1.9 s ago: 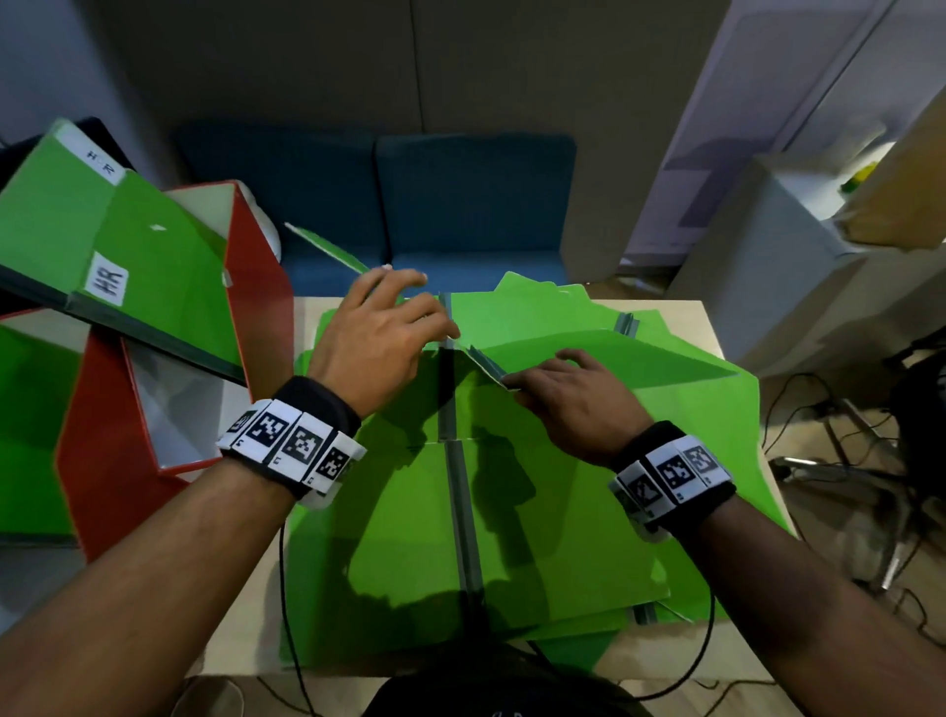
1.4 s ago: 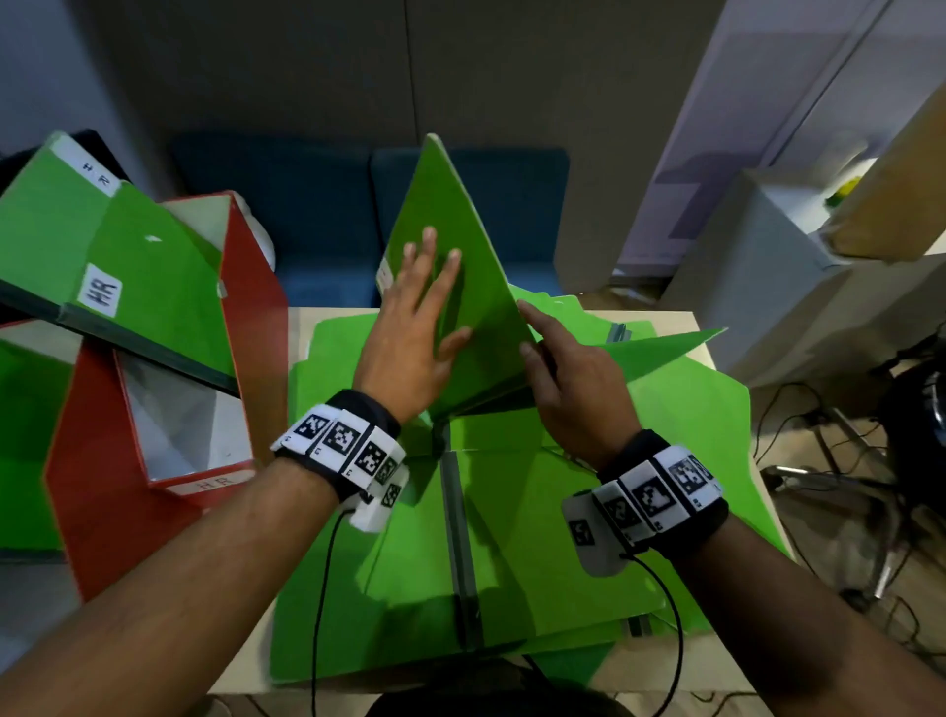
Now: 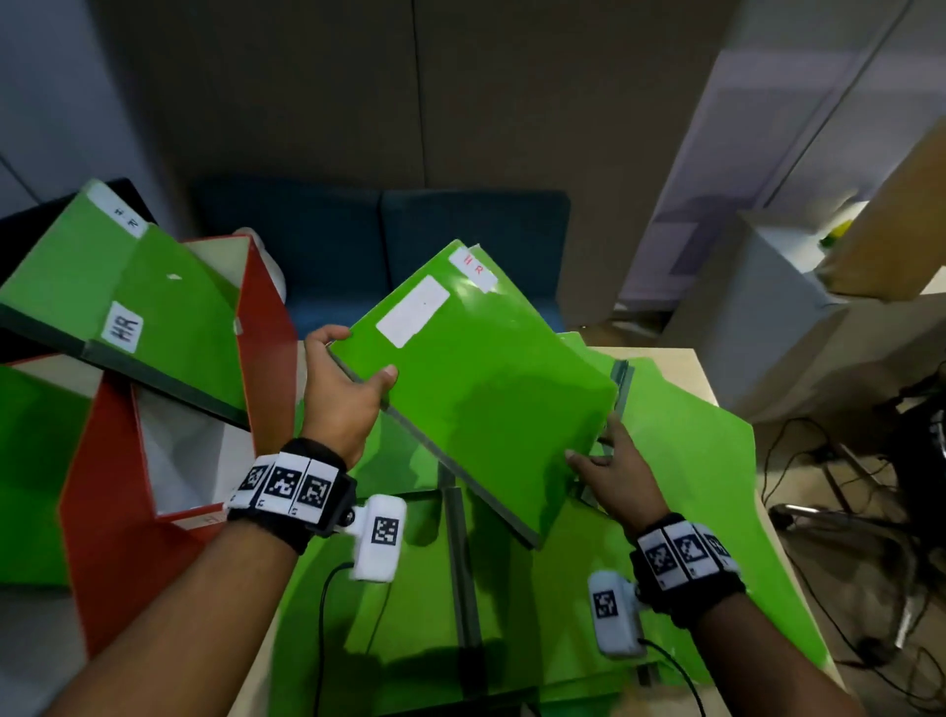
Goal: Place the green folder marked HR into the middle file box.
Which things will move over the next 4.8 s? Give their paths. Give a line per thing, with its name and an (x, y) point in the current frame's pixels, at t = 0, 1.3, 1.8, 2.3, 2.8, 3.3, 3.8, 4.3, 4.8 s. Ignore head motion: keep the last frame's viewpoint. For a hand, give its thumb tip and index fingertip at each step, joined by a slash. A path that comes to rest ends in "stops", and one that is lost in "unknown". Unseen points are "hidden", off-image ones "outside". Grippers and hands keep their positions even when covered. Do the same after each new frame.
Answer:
green HR folder with blank sticker: (476, 384) (127, 214) (63, 221) (149, 295) (172, 313) (163, 307) (171, 326) stops
green HR folder with long blank sticker: (440, 470) (440, 470) (440, 470) (440, 470) (440, 470) (440, 470) (440, 470) (439, 418) (463, 433)
left hand: (393, 374)/(357, 337) outside outside (94, 322)/(50, 280) (118, 345)/(95, 347) (148, 353)/(119, 319) (376, 464)/(381, 425) (409, 534)/(419, 476) (375, 554)/(422, 497)
right hand: (565, 452)/(603, 408) (177, 307)/(189, 238) (68, 325)/(86, 260) (112, 355)/(129, 316) (136, 375)/(167, 339) (162, 366)/(163, 318) (436, 459)/(437, 430) (475, 503)/(452, 460) (508, 522)/(482, 493)

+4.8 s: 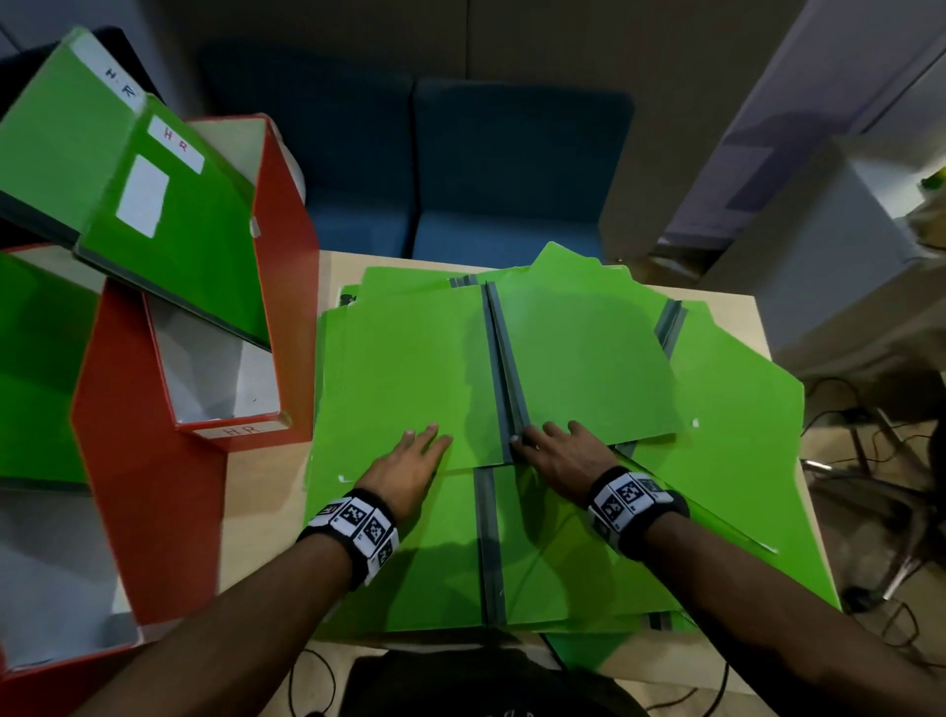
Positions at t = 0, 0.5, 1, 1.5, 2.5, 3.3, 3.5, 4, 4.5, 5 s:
green HR folder with long blank sticker: (503, 373) (503, 394) (504, 396) (547, 390) (546, 362) (552, 266) (546, 276) (428, 261) outside (20, 96)
left hand: (397, 481)/(448, 430) (410, 493)/(439, 449) (409, 446)/(447, 438) (445, 384)/(457, 372) (527, 327)/(559, 236) (460, 362)/(433, 373) (423, 353)/(383, 349) (349, 299)/(328, 215) outside outside
right hand: (536, 464)/(510, 432) (530, 513)/(514, 473) (565, 499)/(530, 463) (615, 416)/(596, 414) (583, 355)/(612, 325) (715, 319)/(786, 223) (707, 342)/(742, 274) (533, 375)/(516, 342) (228, 221)/(248, 166) (103, 238)/(108, 182)

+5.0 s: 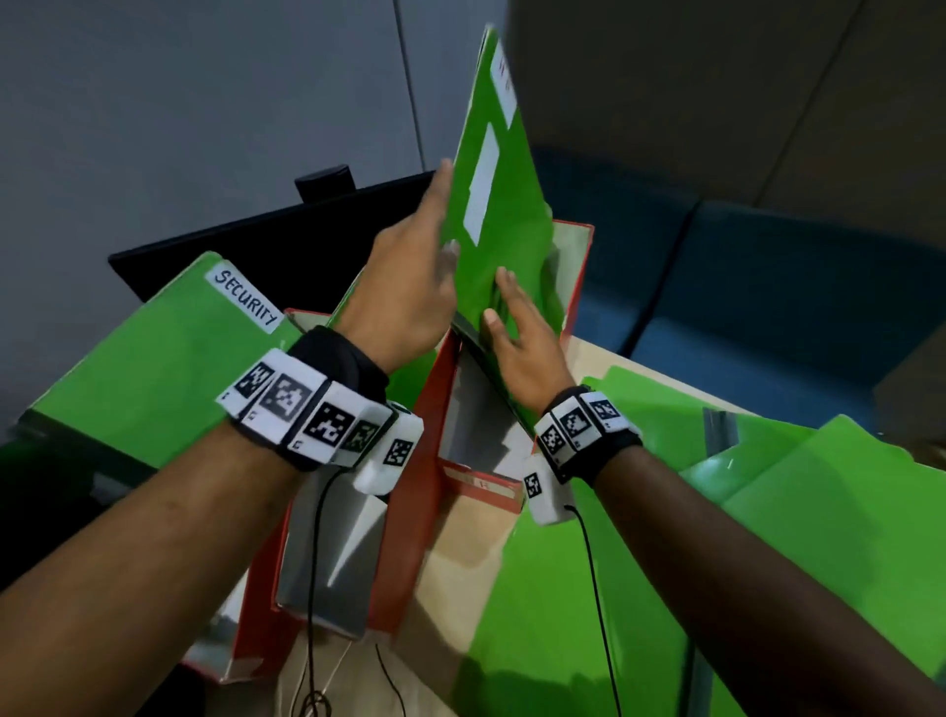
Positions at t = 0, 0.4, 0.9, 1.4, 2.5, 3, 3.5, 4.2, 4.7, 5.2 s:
green HR folder with long blank sticker: (500, 214) (506, 284) (522, 296) (512, 284) (493, 293) stops
green folder with bold H.R label: (872, 554) (872, 554) (872, 554) (872, 554) outside (899, 635) (786, 563) (791, 550) (873, 553) (878, 533)
left hand: (454, 245)/(446, 151) (457, 299)/(445, 237) (451, 320)/(470, 292) (520, 354)/(557, 314) (737, 648)/(816, 609) (767, 677)/(796, 620) (691, 681)/(732, 611) (693, 580)/(732, 563) (769, 494)/(838, 504) (786, 432)/(842, 443)
right hand: (486, 312)/(500, 271) (461, 325)/(484, 307) (473, 329)/(502, 322) (528, 387)/(519, 381) outside/(886, 688) outside (813, 716)/(792, 677) (844, 686)/(817, 632) outside outside

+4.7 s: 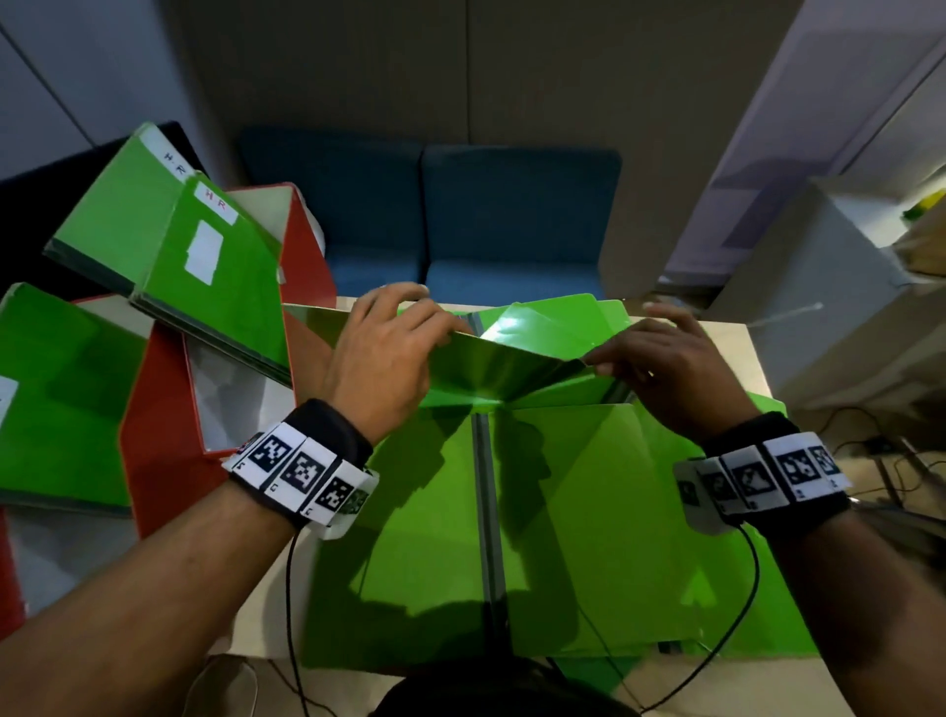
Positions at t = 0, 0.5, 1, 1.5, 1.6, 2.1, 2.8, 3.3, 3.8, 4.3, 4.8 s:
green folder with bold H.R label: (540, 362) (542, 347) (527, 317) (467, 282) (460, 281) (508, 178) (248, 101) outside (137, 208) (197, 246) (211, 248)
left hand: (424, 342)/(463, 328) (427, 293)/(462, 286) (482, 297)/(491, 247) (500, 362)/(463, 297) (503, 369)/(467, 310) (438, 343)/(417, 342) (120, 212)/(36, 141) outside (64, 226)/(5, 157) (126, 276)/(97, 229) (167, 297)/(158, 278)
right hand: (600, 360)/(588, 357) (566, 307)/(574, 297) (504, 327)/(528, 309) (512, 311)/(497, 276) (518, 307)/(506, 271) (655, 247)/(668, 191) (416, 270)/(442, 245) (190, 287)/(207, 263) (126, 271)/(157, 251) (185, 306)/(223, 293) (206, 319)/(222, 299)

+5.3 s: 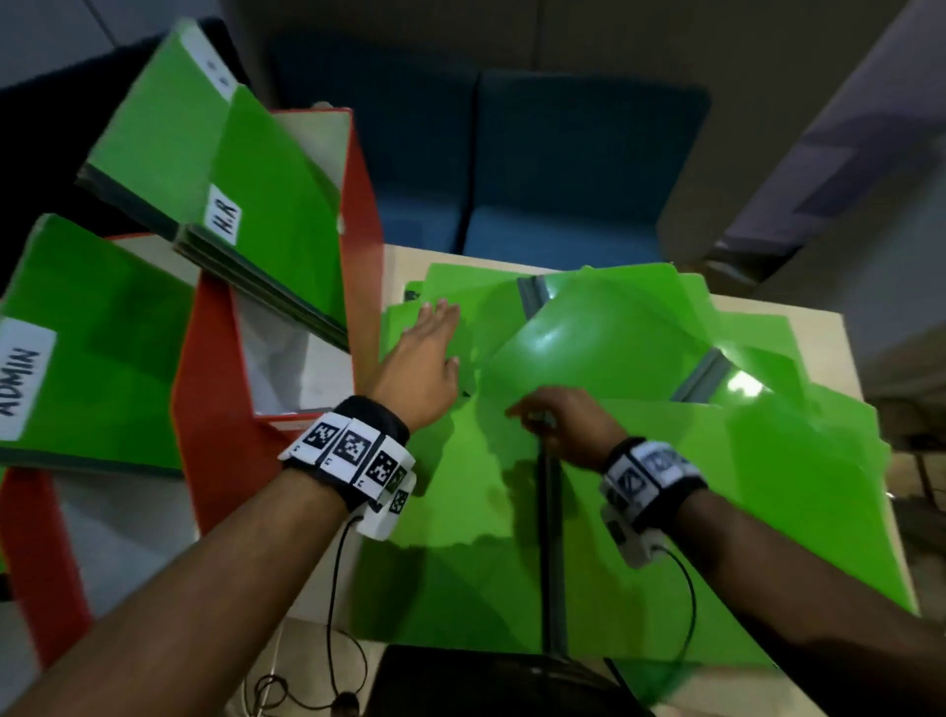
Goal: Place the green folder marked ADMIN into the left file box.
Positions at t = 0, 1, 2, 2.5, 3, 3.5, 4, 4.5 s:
green folder marked ADMIN: (550, 525) (569, 440) (613, 358) (617, 351) (612, 361) (631, 335) (613, 262) (596, 195)
left hand: (451, 357)/(453, 297) (537, 562)/(563, 466) (541, 395)/(567, 379) (554, 325)/(563, 326) (593, 262)/(593, 265) (648, 293)/(676, 277) (577, 338)/(562, 266) (469, 312)/(405, 261)
right hand: (526, 421)/(510, 415) (594, 457)/(587, 426) (665, 412)/(632, 383) (659, 388)/(643, 372) (661, 357)/(668, 339) (670, 328)/(722, 259) (793, 266)/(809, 213) (785, 249)/(804, 209)

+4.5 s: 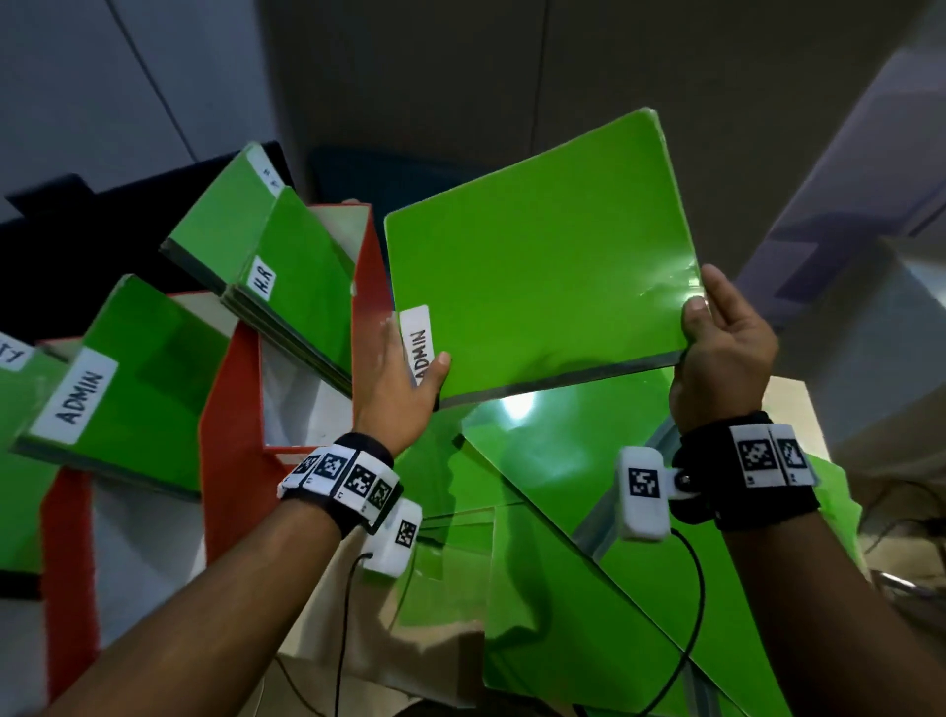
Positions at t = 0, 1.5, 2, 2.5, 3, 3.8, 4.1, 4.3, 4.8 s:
green folder marked ADMIN: (544, 266) outside (70, 324) (110, 345) (212, 368) (161, 405) stops
glossy green folder with wide grey spine: (621, 495) (621, 495) (621, 495) (621, 495) (621, 495) (621, 495) (621, 495) (641, 459) (571, 418)
left hand: (445, 353)/(397, 314) outside outside outside (54, 403)/(39, 369) (393, 381)/(407, 351) (521, 470)/(539, 449) (531, 519)/(556, 479) (521, 548)/(518, 476)
right hand: (686, 306)/(700, 278) (86, 393)/(122, 327) (70, 446)/(78, 385) (41, 481)/(66, 407) (116, 481)/(119, 405) (472, 396)/(460, 387) (576, 488)/(598, 462) (573, 541)/(615, 485) (569, 513)/(572, 465)

